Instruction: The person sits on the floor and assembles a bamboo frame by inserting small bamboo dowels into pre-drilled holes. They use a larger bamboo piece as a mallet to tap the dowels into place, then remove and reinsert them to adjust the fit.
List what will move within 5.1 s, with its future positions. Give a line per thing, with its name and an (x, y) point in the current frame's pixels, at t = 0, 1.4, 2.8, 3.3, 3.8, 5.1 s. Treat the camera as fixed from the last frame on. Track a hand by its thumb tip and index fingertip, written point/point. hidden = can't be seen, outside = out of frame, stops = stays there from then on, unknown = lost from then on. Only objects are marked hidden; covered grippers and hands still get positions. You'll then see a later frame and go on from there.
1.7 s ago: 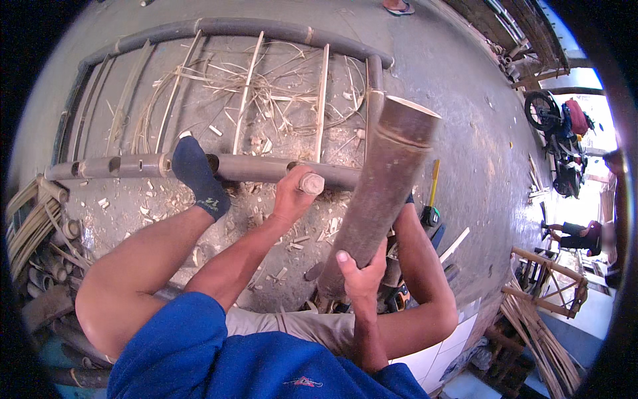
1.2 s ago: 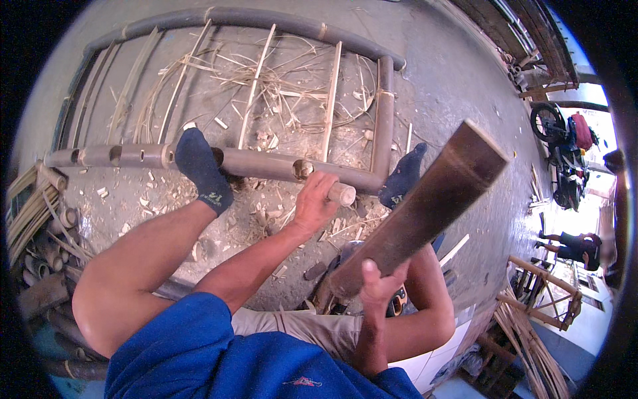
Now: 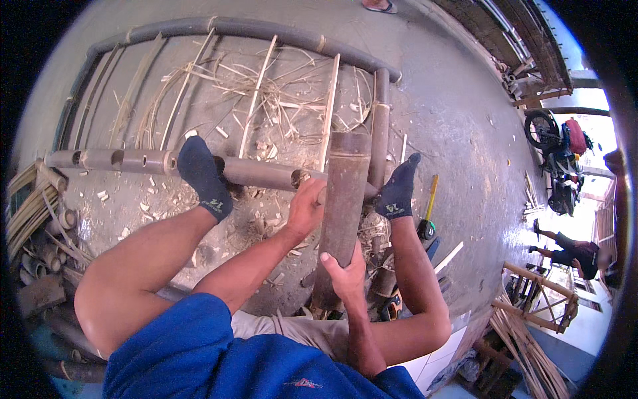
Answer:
large brown bamboo mallet: (342, 214) (281, 238) (283, 257) stops
wooden-handled chisel: (315, 193) (289, 150) stops
short dark bamboo tube: hidden hidden (161, 286) (113, 271) (88, 61) (322, 159)
left hand: (327, 205)/(327, 184) (291, 129)/(292, 110) (177, 278)/(144, 284) (108, 262)/(100, 251) (90, 24)/(89, 27) (326, 174)/(317, 134)
right hand: (325, 259)/(343, 238) (291, 276)/(309, 254) (295, 266)/(301, 246) (291, 262)/(303, 245) (288, 254)/(302, 239) (307, 237)/(317, 227)

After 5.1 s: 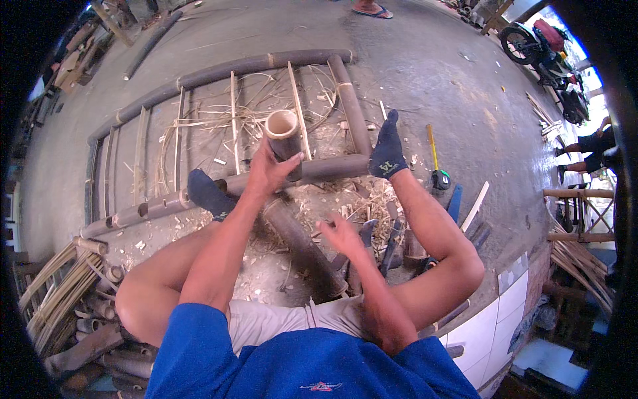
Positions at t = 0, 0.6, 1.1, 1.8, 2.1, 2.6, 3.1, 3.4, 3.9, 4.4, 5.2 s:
short dark bamboo tube: (284, 143) (284, 154) (282, 143) (227, 132) (199, 150) (200, 144) stops
curved knife with wooden handle: (363, 244) (363, 244) (363, 244) (363, 244) (369, 246) (349, 242) (296, 97) (280, 117) (281, 124) (313, 139) (265, 142)
left hand: (303, 157)/(284, 129) (303, 164)/(289, 139) (309, 170)/(295, 149) (236, 124)/(227, 138) (205, 142)/(189, 143) (267, 157)/(256, 146) (299, 95)/(308, 132) (282, 123)/(305, 146) (287, 133)/(305, 154) (327, 149)/(321, 173) (261, 159)/(277, 164)
right hand: (316, 221)/(327, 212) (245, 123)/(272, 109) (299, 85)/(274, 107) (360, 172)/(371, 175) (363, 246)/(376, 246) (347, 240)/(356, 234) (318, 96)/(322, 96) (272, 112)/(276, 116) (269, 123)/(275, 126) (326, 125)/(325, 131) (250, 137)/(254, 139)

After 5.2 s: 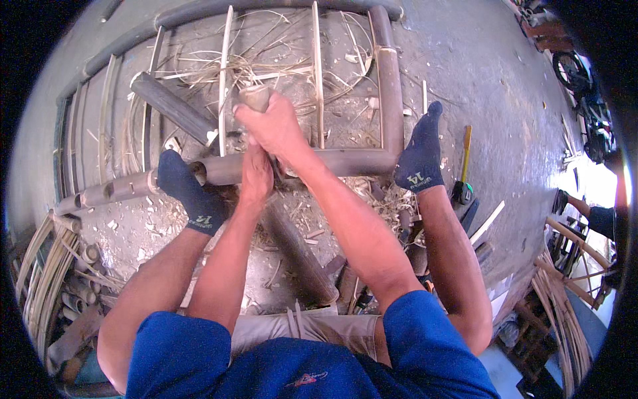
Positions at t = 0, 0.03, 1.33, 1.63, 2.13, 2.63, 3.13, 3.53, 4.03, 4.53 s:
curved knife with wooden handle: (263, 128) (259, 129) (345, 155) (291, 114) (334, 139) (316, 210) (310, 207) (337, 186) (327, 151) (289, 200)
left hand: (255, 136)/(276, 138) (253, 141)/(273, 140) (354, 142)/(330, 170) (286, 108)/(291, 141) (320, 134)/(317, 149) (287, 128)/(276, 123) (307, 172)/(277, 140) (312, 160)/(275, 143) (304, 159)/(281, 141) (279, 175)/(285, 141)
right hand: (241, 108)/(247, 108) (236, 114)/(243, 113) (367, 128)/(362, 130) (274, 85)/(276, 89) (335, 119)/(358, 90) (306, 213)/(310, 205) (302, 197)/(304, 198) (324, 185)/(328, 185) (330, 169)/(335, 159) (276, 207)/(283, 198)

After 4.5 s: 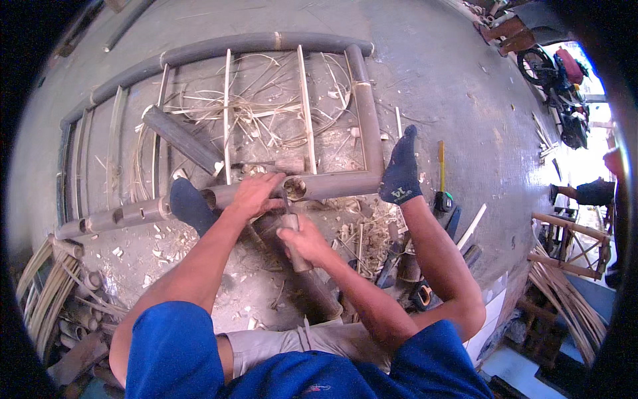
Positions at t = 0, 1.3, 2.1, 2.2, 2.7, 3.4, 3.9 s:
short dark bamboo tube: (183, 141) (183, 141) (183, 141) (183, 141) (178, 135) (189, 142) (225, 134)
curved knife with wooden handle: (290, 224) (320, 214) (286, 230) (282, 228) (303, 230) (352, 233) (354, 233)
left hand: (278, 205)/(282, 174) (302, 194)/(276, 177) (249, 161)/(253, 157) (247, 160)/(252, 156) (211, 145)/(184, 146) (183, 132)/(190, 129) (234, 123)/(212, 111)
right hand: (278, 233)/(284, 225) (310, 221)/(310, 216) (278, 220)/(275, 221) (275, 213)/(274, 218) (301, 214)/(297, 222) (323, 249)/(341, 229) (304, 273)/(323, 248)

